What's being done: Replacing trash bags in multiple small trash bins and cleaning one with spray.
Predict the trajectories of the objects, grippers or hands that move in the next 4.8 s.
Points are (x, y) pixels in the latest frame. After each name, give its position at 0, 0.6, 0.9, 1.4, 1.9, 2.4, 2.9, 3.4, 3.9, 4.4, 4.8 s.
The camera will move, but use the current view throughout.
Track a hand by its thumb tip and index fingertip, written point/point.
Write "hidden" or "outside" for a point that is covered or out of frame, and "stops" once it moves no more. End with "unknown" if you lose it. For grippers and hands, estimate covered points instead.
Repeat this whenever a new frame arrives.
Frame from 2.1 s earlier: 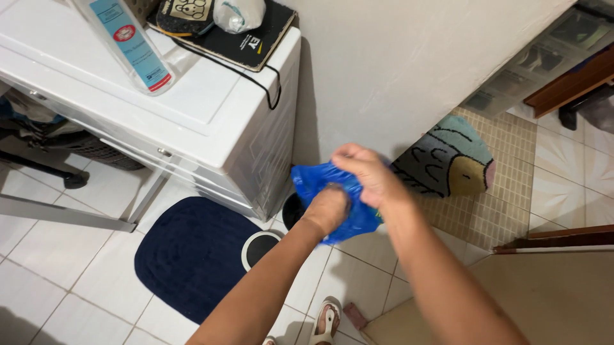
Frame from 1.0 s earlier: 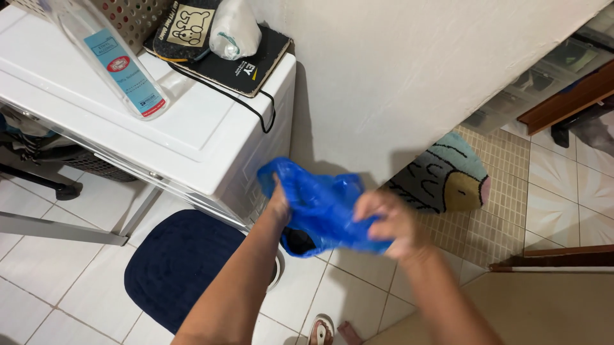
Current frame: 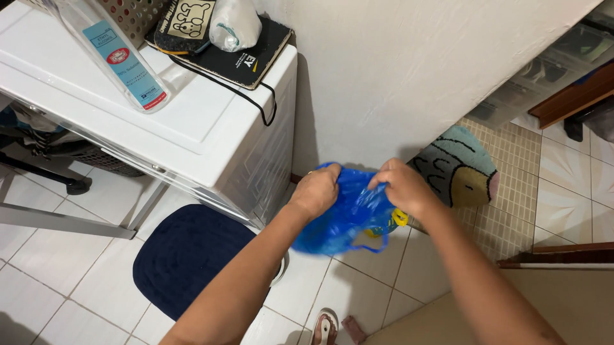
blue plastic bag: (343, 213) (402, 234) (407, 213) (397, 195) (338, 210) (316, 221) (315, 223) (311, 229) (304, 230) (308, 225) (303, 226)
left hand: (333, 182)/(334, 178) (376, 203)/(377, 207) (334, 242)/(336, 236) (380, 224)/(392, 209) (292, 211)/(297, 190) (282, 238)/(277, 215) (283, 232)/(280, 211) (282, 226)/(281, 209) (284, 227)/(284, 208) (279, 214)/(283, 216) (284, 233)/(274, 219)
right hand: (388, 193)/(371, 189) (370, 200)/(368, 194) (372, 203)/(375, 194) (373, 196)/(380, 182) (347, 223)/(351, 208) (322, 232)/(316, 209) (315, 225)/(308, 210) (304, 243)/(302, 234) (310, 219)/(307, 212) (326, 195)/(323, 197) (319, 229)/(324, 219)

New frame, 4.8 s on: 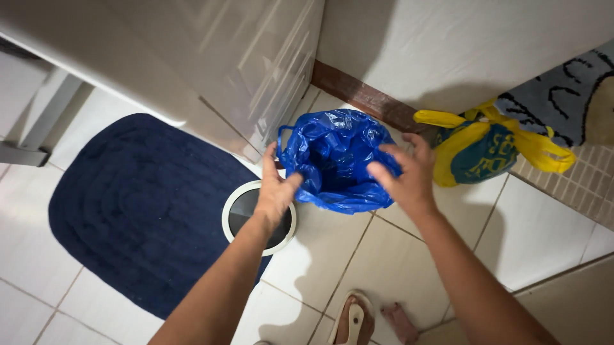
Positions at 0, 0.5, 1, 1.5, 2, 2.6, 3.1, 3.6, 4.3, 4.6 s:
blue plastic bag: (341, 160) (345, 163) (347, 163) (346, 158) (346, 136) stops
small round black trash bin: (341, 165) (341, 165) (341, 165) (344, 161) (350, 148) stops
round black swing lid with white rim: (259, 218) (259, 218) (259, 218) (259, 218) (259, 218) (256, 222) (262, 243) (369, 168) (368, 136) (367, 133)
left hand: (298, 171)/(278, 144) (310, 184)/(279, 161) (288, 185)/(282, 151) (306, 156)/(309, 108) (279, 171)/(278, 159) (235, 217)/(224, 209) (228, 243)/(219, 238) (325, 173)/(301, 159) (320, 141)/(309, 128) (319, 136)/(308, 127)
right hand: (371, 168)/(384, 148) (394, 188)/(386, 175) (420, 178)/(423, 171) (388, 156)/(394, 136) (386, 202)/(385, 204) (286, 226)/(291, 214) (310, 237)/(317, 228) (412, 172)/(418, 162) (409, 133)/(411, 118) (408, 130)/(409, 118)

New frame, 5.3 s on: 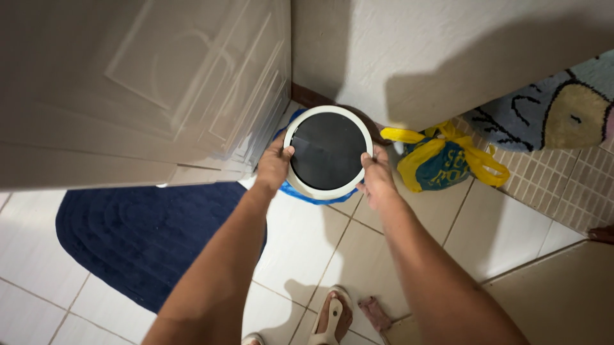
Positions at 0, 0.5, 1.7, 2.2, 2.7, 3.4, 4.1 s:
blue plastic bag: (312, 197) (316, 185) (290, 216) stops
small round black trash bin: (326, 161) (326, 147) stops
round black swing lid with white rim: (327, 152) (329, 137) stops
left hand: (295, 147)/(294, 128) (285, 127)/(287, 109) (301, 82)/(282, 89) unknown
right hand: (365, 155)/(366, 147) (365, 142)/(368, 135) (398, 94)/(399, 101) outside unknown

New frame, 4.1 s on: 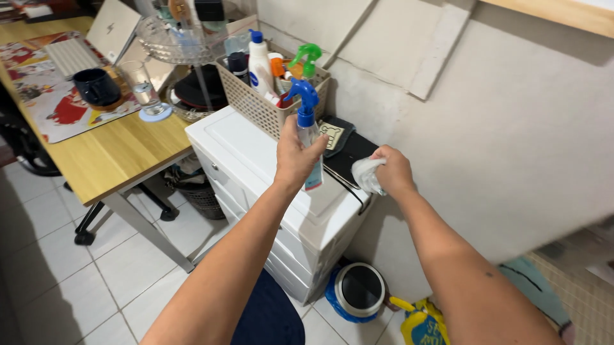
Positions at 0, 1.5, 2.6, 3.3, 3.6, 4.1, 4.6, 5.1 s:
clear spray bottle with blue trigger: (309, 144) (507, 300) (495, 294) (486, 294) (509, 288) (547, 259) (584, 244) (592, 244)
white translucent plastic bag: (368, 175) (558, 338) outside outside outside (582, 331) outside outside
tied yellow and green trash bag: (423, 324) (423, 324) (444, 327) (443, 327) (469, 324) (554, 304) (590, 293) (607, 301)
left hand: (325, 134)/(308, 120) (548, 314)/(540, 294) (516, 305)/(514, 291) (507, 302)/(501, 291) (530, 296)/(522, 281) (571, 267)/(561, 257) (613, 249)/(600, 241) outside/(605, 238)
right hand: (382, 167)/(375, 160) (577, 332)/(588, 331) outside/(460, 338) (456, 338)/(453, 338) (503, 339)/(495, 330) (591, 322)/(582, 313) outside outside

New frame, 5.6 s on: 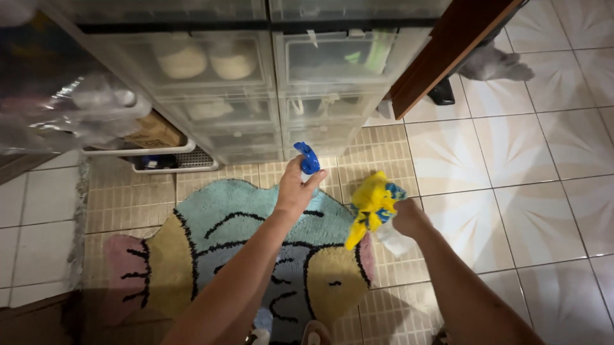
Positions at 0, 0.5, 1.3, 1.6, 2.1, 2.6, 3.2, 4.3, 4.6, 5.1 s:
clear spray bottle with blue trigger: (308, 168) (289, 163) outside outside hidden hidden hidden hidden hidden hidden
white translucent plastic bag: (393, 239) (383, 227) (36, 184) outside outside outside outside outside outside outside
tied yellow and green trash bag: (374, 204) (358, 206) hidden hidden hidden hidden hidden hidden hidden hidden
left hand: (325, 171)/(310, 156) (305, 169)/(289, 153) outside outside unknown
right hand: (399, 218)/(395, 206) (378, 199)/(371, 198) outside outside unknown

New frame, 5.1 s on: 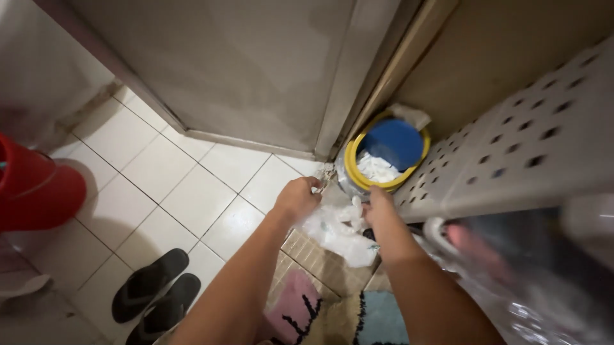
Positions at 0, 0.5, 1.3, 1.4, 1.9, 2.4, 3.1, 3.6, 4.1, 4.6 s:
white translucent plastic bag: (339, 232) (323, 242) (324, 246) (322, 249) (314, 292) (319, 317) (276, 267) (247, 239) (278, 230) (323, 221)
small bin with yellow rim and blue swing lid: (386, 153) (385, 154) (364, 180) (357, 183) (342, 230) (344, 248) (279, 208) (252, 186) stops
white tissue piece: (411, 116) (411, 116) (411, 116) (411, 116) (411, 116) (411, 116) (411, 116) (411, 116) (411, 116) (313, 170)
left hand: (318, 197)/(320, 187) (306, 208)/(311, 201) (308, 215)/(311, 202) (306, 218)/(309, 201) (302, 257)/(300, 229) (305, 278)/(302, 247) (255, 239)/(244, 226) (223, 210)/(215, 193) (260, 212)/(258, 212) (313, 207)/(308, 187)
right hand: (369, 182)/(366, 184) (379, 177)/(382, 181) (355, 207)/(358, 210) (350, 213)/(355, 213) (342, 268)/(352, 264) (350, 286)/(360, 282) (294, 246)/(294, 244) (257, 223)/(262, 225) (316, 216)/(315, 211) (314, 188)/(315, 182)

